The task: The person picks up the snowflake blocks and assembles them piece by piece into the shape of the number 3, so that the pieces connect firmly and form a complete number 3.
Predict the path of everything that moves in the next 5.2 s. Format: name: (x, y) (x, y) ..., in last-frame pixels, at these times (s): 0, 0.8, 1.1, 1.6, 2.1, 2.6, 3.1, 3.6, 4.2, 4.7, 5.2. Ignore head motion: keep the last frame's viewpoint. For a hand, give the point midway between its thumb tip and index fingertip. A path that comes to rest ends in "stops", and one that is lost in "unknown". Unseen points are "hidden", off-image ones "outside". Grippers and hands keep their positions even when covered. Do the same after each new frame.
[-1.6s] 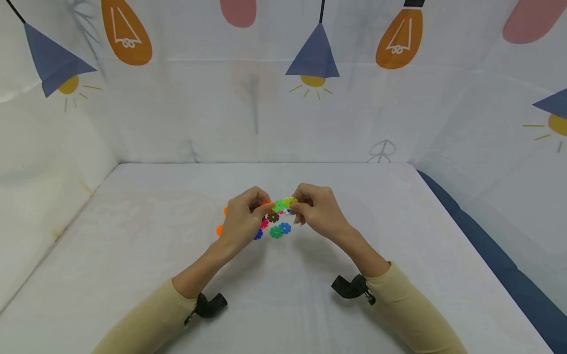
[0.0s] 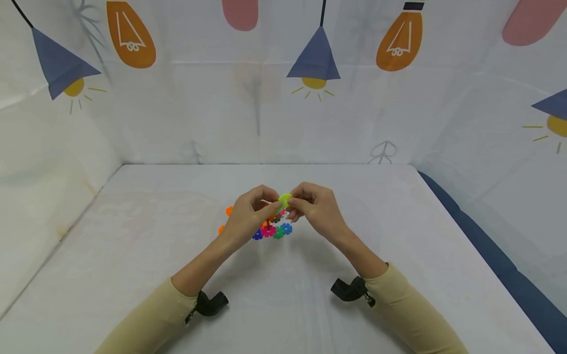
multicolored snowflake block chain: (272, 215) (265, 219) (265, 218) (265, 220) (266, 220) (265, 221) (265, 220) (264, 220) (266, 221) (264, 222) (262, 224)
light blue snowflake block: (286, 228) (286, 228) (286, 228) (287, 231) (288, 234) (285, 223) (291, 208) (293, 202) (291, 201) (288, 203) (286, 206)
left hand: (281, 203) (275, 199) (272, 196) (273, 198) (275, 201) (276, 201) (275, 201) (274, 200) (274, 201) (274, 204) (271, 207)
right hand: (288, 203) (283, 204) (285, 224) (284, 236) (288, 239) (288, 226) (292, 211) (295, 203) (295, 203) (292, 206) (289, 209)

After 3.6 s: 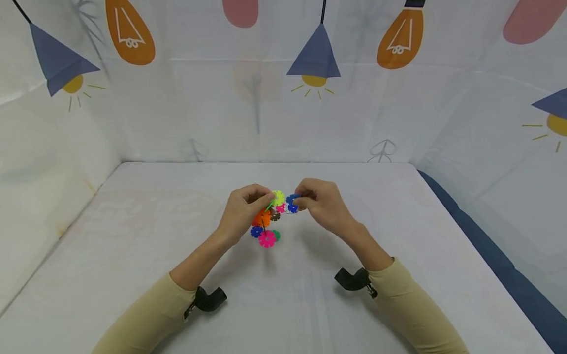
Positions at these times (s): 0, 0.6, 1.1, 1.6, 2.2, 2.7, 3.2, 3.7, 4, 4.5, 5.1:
light blue snowflake block: (292, 200) (291, 198) (288, 201) (285, 204) (283, 203) (279, 197) (282, 201) (284, 204) (282, 199) (280, 194) (286, 198)
dark blue snowflake block: (293, 208) (293, 208) (293, 208) (293, 208) (293, 208) (293, 208) (297, 212) (300, 211) (301, 208) (304, 198) (301, 191)
right hand: (295, 201) (295, 201) (292, 204) (288, 207) (285, 206) (288, 203) (293, 217) (301, 215) (302, 209) (306, 198) (302, 192)

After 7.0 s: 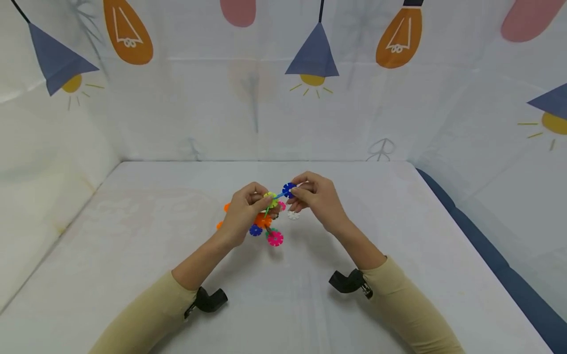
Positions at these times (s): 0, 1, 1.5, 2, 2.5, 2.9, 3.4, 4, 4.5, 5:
multicolored snowflake block chain: (267, 219) (266, 227) (262, 229) (261, 229) (260, 229) (261, 228) (262, 227) (264, 228) (263, 230) (258, 231)
light blue snowflake block: (279, 196) (274, 209) (270, 211) (271, 210) (270, 211) (269, 207) (270, 207) (272, 207) (270, 209) (268, 211)
dark blue snowflake block: (289, 190) (281, 199) (278, 202) (279, 203) (278, 202) (277, 199) (278, 199) (279, 199) (277, 201) (276, 203)
white snowflake block: (292, 215) (292, 215) (292, 215) (293, 218) (295, 215) (297, 203) (296, 196) (290, 198) (287, 202) (285, 204)
right hand: (291, 189) (286, 200) (290, 209) (291, 225) (296, 218) (297, 203) (299, 197) (294, 201) (290, 204) (287, 206)

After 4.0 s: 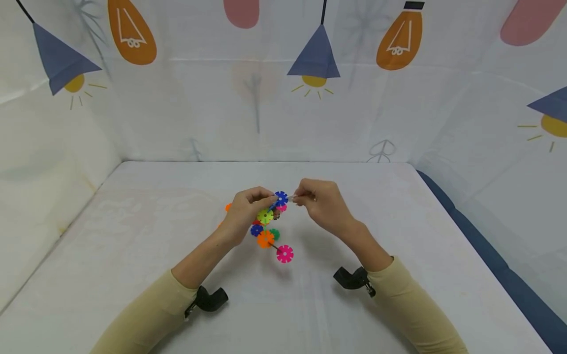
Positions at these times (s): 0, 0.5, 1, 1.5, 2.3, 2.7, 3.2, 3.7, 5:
multicolored snowflake block chain: (266, 228) (265, 230) (260, 231) (259, 233) (255, 214) (255, 212) (256, 213) (253, 214) (259, 221)
light blue snowflake block: (274, 206) (272, 209) (270, 210) (265, 213) (255, 195) (256, 193) (257, 193) (255, 195) (264, 204)
dark blue snowflake block: (281, 199) (279, 201) (278, 202) (272, 206) (263, 184) (264, 184) (264, 186) (263, 189) (271, 197)
white snowflake block: (292, 198) (289, 201) (287, 203) (282, 202) (272, 178) (273, 179) (274, 180) (273, 183) (282, 191)
green snowflake block: (275, 234) (275, 234) (275, 234) (275, 234) (275, 234) (269, 235) (270, 238) (276, 218) (295, 188)
left hand: (276, 200) (275, 203) (274, 204) (274, 204) (262, 178) (264, 178) (265, 180) (263, 182) (272, 191)
right hand: (295, 201) (292, 204) (289, 206) (284, 205) (273, 240) (271, 239) (270, 237) (280, 225) (295, 190)

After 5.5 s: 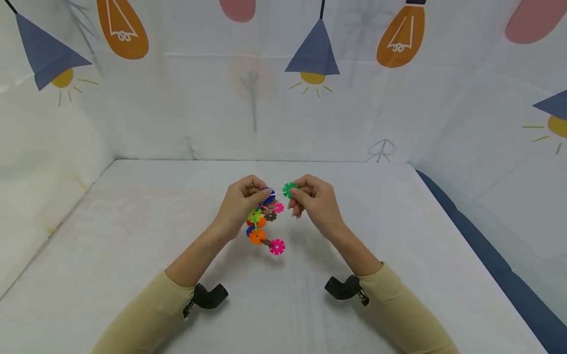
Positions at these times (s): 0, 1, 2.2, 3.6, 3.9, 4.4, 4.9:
multicolored snowflake block chain: (256, 225) (258, 223) (258, 235) (251, 241) stops
light blue snowflake block: (260, 207) (261, 206) (257, 224) (253, 229) stops
dark blue snowflake block: (268, 198) (268, 197) (259, 214) stops
white snowflake block: (278, 193) (278, 192) (268, 206) (268, 211) (269, 213) (271, 213) (268, 208)
green snowflake block: (290, 190) (287, 188) (277, 198) (278, 208) (279, 209) (280, 210) (276, 204)
pink snowflake block: (278, 207) (278, 207) (278, 207) (282, 216) stops
left hand: (268, 192) (271, 192) (275, 198) (276, 208) (277, 209) (279, 209) (275, 203)
right hand: (290, 191) (290, 191) (281, 202) (281, 219) (283, 221) stops

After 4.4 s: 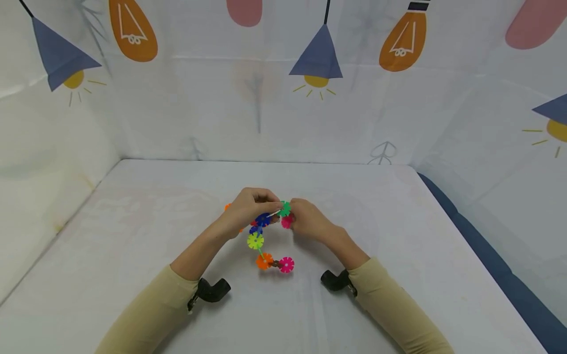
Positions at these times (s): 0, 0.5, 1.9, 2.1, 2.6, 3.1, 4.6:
multicolored snowflake block chain: (257, 242) (257, 239) (256, 234) (258, 235) (255, 236) (254, 237) (251, 231)
light blue snowflake block: (259, 230) (259, 227) (257, 221) (258, 222) (257, 224) (256, 225) (250, 218)
dark blue snowflake block: (263, 219) (261, 215) (259, 210) (260, 211) (260, 214) (259, 215) (252, 208)
white snowflake block: (275, 212) (272, 208) (268, 202) (269, 203) (269, 206) (267, 207) (260, 198)
green snowflake block: (284, 208) (281, 203) (277, 195) (279, 197) (278, 199) (276, 200) (269, 192)
pink snowflake block: (287, 222) (286, 219) (290, 198) (291, 199) (289, 202) (287, 203) (293, 192)
left hand: (282, 208) (279, 203) (275, 194) (276, 195) (275, 198) (274, 200) (266, 192)
right hand: (291, 223) (289, 220) (293, 202) (293, 203) (290, 205) (288, 206) (294, 196)

